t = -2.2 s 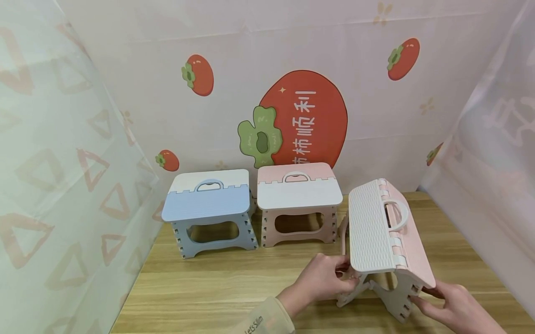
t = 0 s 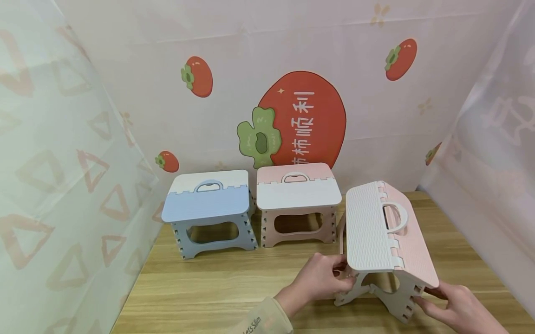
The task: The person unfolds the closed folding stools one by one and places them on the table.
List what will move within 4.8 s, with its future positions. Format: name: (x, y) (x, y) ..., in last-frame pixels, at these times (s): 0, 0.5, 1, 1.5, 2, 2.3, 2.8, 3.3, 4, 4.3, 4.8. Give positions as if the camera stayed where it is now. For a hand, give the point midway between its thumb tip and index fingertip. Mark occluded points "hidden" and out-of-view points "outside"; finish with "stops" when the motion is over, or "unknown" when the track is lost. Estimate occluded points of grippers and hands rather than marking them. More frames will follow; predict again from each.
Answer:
left hand: (351, 278) (353, 278) (350, 268) (342, 239) (364, 243) (369, 245) (369, 246) (369, 247) (370, 251) stops
right hand: (411, 294) (409, 292) (419, 287) (435, 257) (416, 243) (408, 239) (406, 239) (407, 241) (408, 245) (408, 246) (407, 249)

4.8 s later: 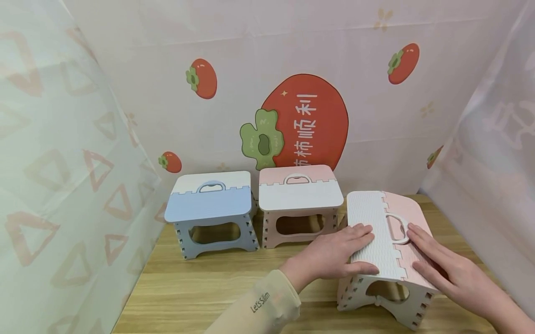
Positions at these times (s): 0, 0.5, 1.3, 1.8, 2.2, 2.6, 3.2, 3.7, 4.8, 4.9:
pink and white folding stool: (390, 254) (390, 255) (390, 254) (389, 254) (389, 255) (389, 254) (397, 251) (406, 245) (409, 240) (408, 237)
right hand: (409, 250) (409, 251) (407, 252) (406, 251) (402, 257) (385, 273) (403, 270) (421, 261) (416, 262) (420, 258)

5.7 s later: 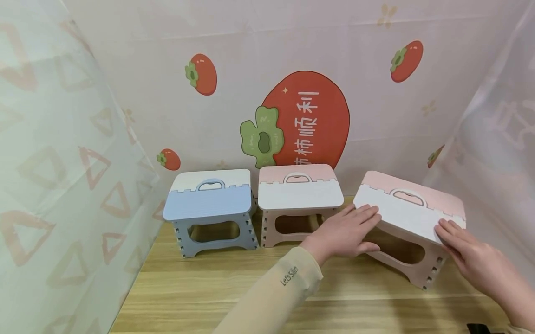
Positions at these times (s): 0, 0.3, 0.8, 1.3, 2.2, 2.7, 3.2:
pink and white folding stool: (406, 221) (403, 217) (399, 212) (395, 209) (386, 204) (383, 202) hidden
right hand: (435, 231) (435, 226) (431, 220) (429, 215) (423, 205) (420, 199) unknown

